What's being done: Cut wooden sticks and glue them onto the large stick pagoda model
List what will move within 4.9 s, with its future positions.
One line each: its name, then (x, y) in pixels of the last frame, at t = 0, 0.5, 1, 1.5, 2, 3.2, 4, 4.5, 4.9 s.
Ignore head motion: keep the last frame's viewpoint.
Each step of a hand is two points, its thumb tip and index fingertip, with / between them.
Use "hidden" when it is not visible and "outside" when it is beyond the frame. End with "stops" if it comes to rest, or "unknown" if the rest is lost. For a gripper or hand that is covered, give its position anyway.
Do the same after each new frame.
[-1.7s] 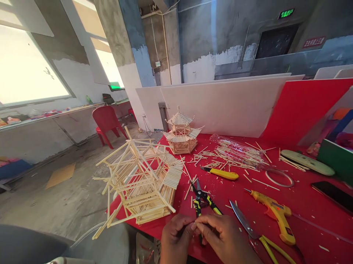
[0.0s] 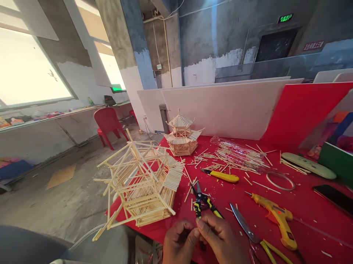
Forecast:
short wooden stick piece: hidden hidden hidden hidden hidden hidden (187, 208) (183, 205) (170, 199)
left hand: (200, 230)/(199, 239) (194, 224)/(194, 231) (187, 229)/(188, 239) (193, 221)/(194, 228) (188, 220)/(187, 218) (188, 209)/(192, 213) (191, 209)/(189, 209) (183, 203)/(179, 204) (174, 201)/(171, 194)
right hand: (197, 221)/(203, 240) (196, 222)/(196, 235) (196, 220)/(203, 243) (213, 227)/(209, 227) (207, 235)/(202, 236) (201, 210)/(197, 211) (193, 203)/(190, 204) (190, 205)/(187, 207) (177, 195)/(174, 196)

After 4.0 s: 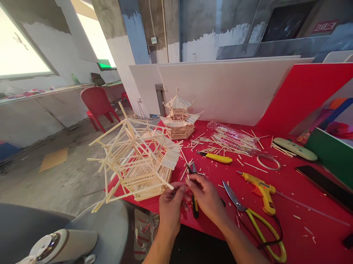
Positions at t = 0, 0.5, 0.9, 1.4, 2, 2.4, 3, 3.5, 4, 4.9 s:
short wooden stick piece: (183, 185) (179, 182) (166, 177) (166, 176) hidden hidden hidden hidden hidden hidden
thin wooden stick: hidden hidden hidden hidden hidden hidden (210, 145) (207, 192) (194, 191) (189, 188)
left hand: (186, 186)/(185, 185) (179, 180)/(175, 181) (171, 179)/(167, 173) (172, 178)/(168, 172) (189, 176)/(188, 174) (190, 172)/(189, 172) (193, 171)/(193, 172) (203, 184)/(202, 184) (195, 189)/(194, 184) (196, 196)/(189, 190)
right hand: (188, 180)/(185, 181) (186, 182)/(183, 183) (173, 173)/(171, 174) (174, 173)/(171, 174) (204, 169)/(201, 164) (216, 147)/(216, 143) (211, 146)/(210, 146) (208, 189)/(212, 202) (249, 216)/(246, 203) (257, 229)/(249, 199)

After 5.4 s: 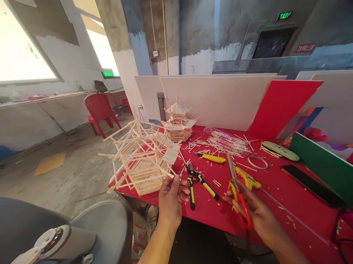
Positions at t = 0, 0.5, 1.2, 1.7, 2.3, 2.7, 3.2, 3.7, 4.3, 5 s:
scissors with red and yellow handles: (237, 192) (219, 198) (208, 206) (207, 206) (206, 207) (205, 207) (202, 204) (187, 166) (184, 160) (183, 160)
left hand: (181, 176)/(177, 179) (177, 168)/(172, 171) (160, 174)/(155, 176) (162, 171)/(154, 171) (164, 169)/(155, 172) (163, 171)/(154, 173) stops
right hand: (237, 199)/(234, 182) (216, 203)/(208, 188) (206, 216)/(197, 200) (206, 217)/(196, 201) (204, 218)/(195, 202) (204, 221)/(195, 202) (200, 216)/(190, 196) (185, 176)/(178, 164) (184, 167)/(182, 163) (184, 165)/(185, 163)

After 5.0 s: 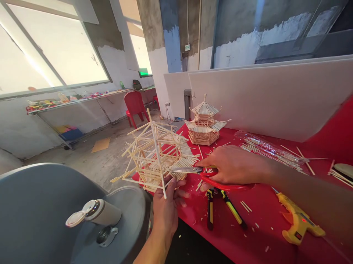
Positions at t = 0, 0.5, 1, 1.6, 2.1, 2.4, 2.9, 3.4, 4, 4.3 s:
scissors with red and yellow handles: (204, 172) (202, 173) (199, 171) (198, 170) (239, 215) (267, 253) outside outside (246, 251) (244, 248)
thin wooden stick: hidden hidden hidden hidden (192, 190) (219, 201) (224, 212) (222, 210) (229, 219) (224, 211)
left hand: (178, 178)/(172, 177) (178, 178)/(173, 177) (177, 178)/(173, 177) (176, 178)/(173, 177) (196, 201)/(194, 194) (223, 211)/(218, 206) (224, 217)/(227, 224) (219, 215)/(221, 223) (226, 223)/(227, 238) (222, 218)/(224, 227)
right hand: (205, 179)/(206, 175) (204, 179)/(203, 173) (210, 171)/(207, 170) (208, 172)/(206, 170) (241, 231)/(226, 201) outside/(251, 230) outside/(254, 244) outside/(246, 247) (238, 263)/(236, 226) (234, 251)/(231, 226)

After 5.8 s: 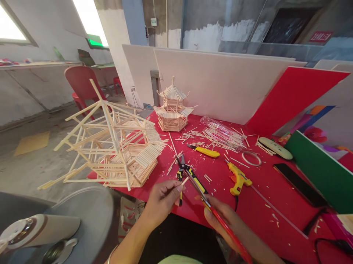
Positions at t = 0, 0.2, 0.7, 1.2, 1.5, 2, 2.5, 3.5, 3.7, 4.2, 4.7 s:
scissors with red and yellow handles: (210, 205) (218, 187) (214, 186) (200, 212) (199, 218) (201, 220) (198, 213) (200, 213) (200, 214) stops
thin wooden stick: (184, 183) (182, 181) (177, 180) (178, 183) (178, 190) (182, 189) (183, 191) (186, 188) (186, 188) (185, 190) (180, 189)
left hand: (185, 185)/(181, 200) (182, 184)/(178, 199) (176, 183)/(174, 196) (178, 187)/(175, 200) (180, 191)/(176, 203) (182, 192)/(179, 204) (181, 196)/(184, 207) (185, 195)/(181, 210) (185, 194)/(178, 211) (183, 194)/(182, 206) (182, 190)/(182, 201)
right hand: (204, 208)/(198, 198) (212, 193)/(216, 181) (211, 192)/(216, 179) (191, 221)/(188, 212) (198, 225)/(189, 220) (194, 227)/(191, 211) (192, 227)/(192, 200) (195, 221)/(195, 200) (194, 221)/(193, 201) (194, 219)/(192, 203) (196, 221)/(190, 219)

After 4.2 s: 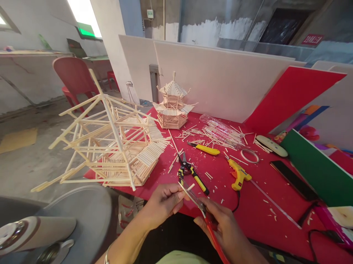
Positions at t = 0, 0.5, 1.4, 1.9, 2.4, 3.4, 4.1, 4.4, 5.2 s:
scissors with red and yellow handles: (204, 213) (203, 212) (210, 173) (205, 183) (223, 174) (227, 185) (220, 169) (204, 163) (204, 170)
thin wooden stick: (189, 188) (184, 188) (176, 173) (182, 166) (178, 157) (180, 158) (184, 169) (169, 179) (140, 177)
left hand: (188, 192)/(187, 205) (187, 189)/(187, 199) (179, 176)/(178, 176) (183, 174)/(184, 174) (193, 166)/(191, 169) (192, 171)/(191, 174) (187, 171)/(184, 170) (169, 173)/(167, 176) (151, 178)/(148, 181)
right hand: (198, 217)/(194, 200) (202, 218)/(194, 217) (204, 180)/(211, 169) (194, 197)/(197, 177) (203, 190)/(205, 175) (200, 195)/(201, 180) (201, 172)/(205, 167) (204, 168)/(203, 160) unknown

